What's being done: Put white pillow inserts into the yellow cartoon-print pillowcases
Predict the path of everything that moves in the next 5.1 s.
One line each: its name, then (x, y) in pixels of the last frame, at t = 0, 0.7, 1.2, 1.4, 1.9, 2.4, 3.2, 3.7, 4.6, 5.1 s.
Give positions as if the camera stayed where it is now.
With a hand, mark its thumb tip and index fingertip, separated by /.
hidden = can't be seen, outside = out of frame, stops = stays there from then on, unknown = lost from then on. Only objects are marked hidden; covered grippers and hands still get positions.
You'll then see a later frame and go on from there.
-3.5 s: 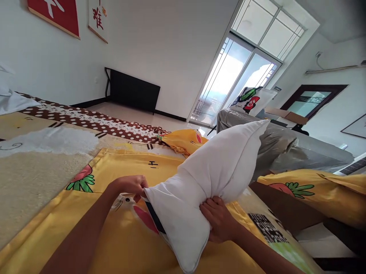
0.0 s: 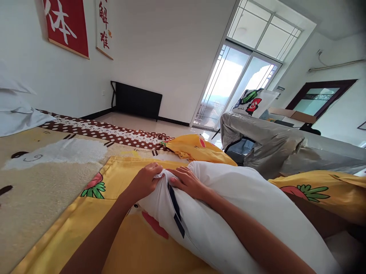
white pillow insert: (237, 217) (227, 207) (234, 207) (243, 220) (271, 185) (247, 190) (235, 206) (238, 212) (231, 206) (228, 201)
yellow rabbit-print pillowcase: (146, 232) (146, 232) (146, 232) (146, 232) (146, 232) (158, 229) (155, 232) (147, 248) (131, 234) (137, 224)
left hand: (161, 174)/(157, 179) (153, 167)/(147, 171) (162, 173)/(156, 177) (171, 183)/(167, 178) (158, 200)/(156, 201) (155, 204)/(163, 201) (144, 182)/(152, 182) (146, 178)/(157, 178) (164, 237)/(166, 231) (172, 241)/(175, 216)
right hand: (170, 177)/(166, 170) (159, 178)/(163, 157) (163, 181)/(166, 178) (181, 188)/(181, 187) (283, 137)/(288, 146) (232, 150)/(236, 151) (192, 175)/(194, 177) (190, 207)/(167, 192) (178, 177)/(172, 176) (179, 177)/(173, 175)

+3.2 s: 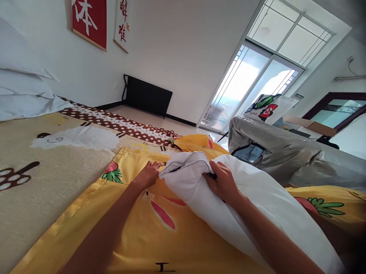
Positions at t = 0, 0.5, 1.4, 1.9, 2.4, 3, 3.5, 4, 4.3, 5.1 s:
white pillow insert: (249, 205) (251, 211) (241, 206) (238, 201) (237, 204) (236, 203) (249, 207) (250, 209) stops
yellow rabbit-print pillowcase: (166, 219) (160, 232) (149, 216) (149, 210) (148, 211) (146, 211) (153, 224) (147, 218) (147, 217) (145, 222)
left hand: (155, 173)/(161, 175) (157, 170)/(167, 172) (174, 225)/(175, 220) (179, 231)/(181, 209) unknown
right hand: (205, 172)/(207, 174) (201, 202)/(179, 185) (189, 173)/(182, 171) (189, 172)/(183, 171) (187, 177)/(183, 177) (177, 191)/(178, 188) (174, 211)/(176, 212) (175, 220)/(172, 218) (172, 221)/(170, 219) (170, 225)/(168, 223)

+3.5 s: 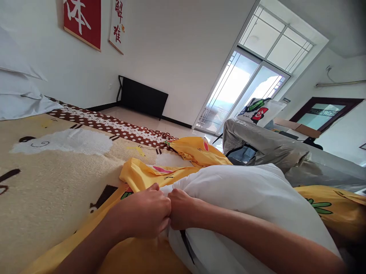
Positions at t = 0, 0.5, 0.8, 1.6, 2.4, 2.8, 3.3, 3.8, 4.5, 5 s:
white pillow insert: (246, 213) (247, 215) (247, 216) (248, 216) (239, 221) (255, 227) (255, 227) (259, 229) (266, 225) (261, 210)
yellow rabbit-print pillowcase: (146, 244) (140, 233) (140, 234) (138, 235) (148, 237) (157, 238) (162, 250) (167, 255) (197, 232) (191, 205)
left hand: (165, 216)/(153, 226) (152, 195)/(151, 202) (162, 195)/(156, 202) (155, 185)/(160, 185) (165, 184)/(171, 182) (163, 183)/(166, 182) (157, 206)/(145, 213) (167, 204)/(161, 212) (200, 168)/(193, 177) (195, 174)/(193, 175)
right hand: (170, 219)/(172, 221) (171, 230)/(167, 228) (168, 231)/(166, 229) (165, 235)/(163, 233) (170, 206)/(169, 206) (166, 195)/(164, 191) (167, 195)/(166, 186) (169, 199)/(170, 182) (193, 177)/(191, 175) (198, 154)/(196, 152)

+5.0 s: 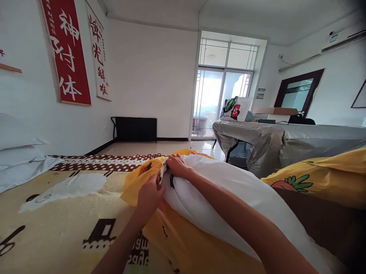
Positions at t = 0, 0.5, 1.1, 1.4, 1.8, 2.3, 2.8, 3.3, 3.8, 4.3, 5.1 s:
white pillow insert: (229, 202) (221, 201) (216, 203) (215, 201) (224, 198) (223, 202) (229, 206) (218, 206) (214, 206) (211, 205) (210, 203)
yellow rabbit-print pillowcase: (160, 213) (162, 209) (162, 219) (161, 221) (163, 214) (162, 215) (163, 215) (146, 217) (153, 222) (154, 225) (151, 217)
left hand: (161, 185)/(160, 187) (162, 191)/(162, 197) (168, 189)/(165, 197) (164, 187)/(161, 195) (166, 185)/(167, 187) (156, 193)/(161, 190) unknown
right hand: (168, 168)/(168, 166) (169, 167)/(168, 166) (165, 184)/(161, 177) (188, 213)/(175, 189) (180, 188)/(173, 189) (167, 206)/(169, 201) (158, 197)/(161, 189) (145, 200)/(144, 201) (156, 189)/(156, 190) (156, 205)/(157, 206) (167, 226)/(169, 221)

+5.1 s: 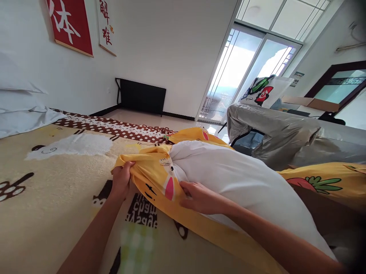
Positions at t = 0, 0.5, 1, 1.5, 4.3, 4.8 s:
white pillow insert: (240, 190) (241, 188) (234, 192) (254, 202) (258, 210) (271, 219)
yellow rabbit-print pillowcase: (166, 190) (167, 195) (146, 208) (142, 229) (159, 207) (172, 195)
left hand: (134, 162)/(132, 164) (133, 177)/(128, 181) (53, 198)/(69, 208) (163, 179)/(168, 168) (185, 144)/(182, 142) (233, 169)/(229, 167)
right hand: (183, 202)/(185, 198) (187, 159)/(193, 162) (174, 158)/(174, 154) (177, 178)/(170, 166) (181, 168)/(176, 167) (206, 159)/(195, 158)

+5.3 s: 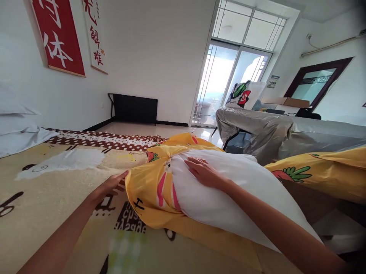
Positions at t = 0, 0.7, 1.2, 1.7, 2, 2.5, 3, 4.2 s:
white pillow insert: (232, 194) (228, 182) (217, 192) (218, 182) stops
yellow rabbit-print pillowcase: (159, 192) (161, 176) (146, 181) (150, 180) (152, 182) (155, 175) stops
left hand: (131, 170)/(130, 179) (142, 149)/(139, 146) (125, 166)/(126, 167) (129, 159)/(129, 163) (139, 174)/(131, 177) (136, 155)/(137, 164) (137, 158)/(136, 168) unknown
right hand: (191, 168)/(184, 162) (173, 169)/(174, 164) (151, 198)/(150, 190) (158, 164)/(159, 161) (144, 173)/(143, 174) (150, 170)/(148, 170) (161, 162)/(162, 166) (163, 157)/(159, 159)

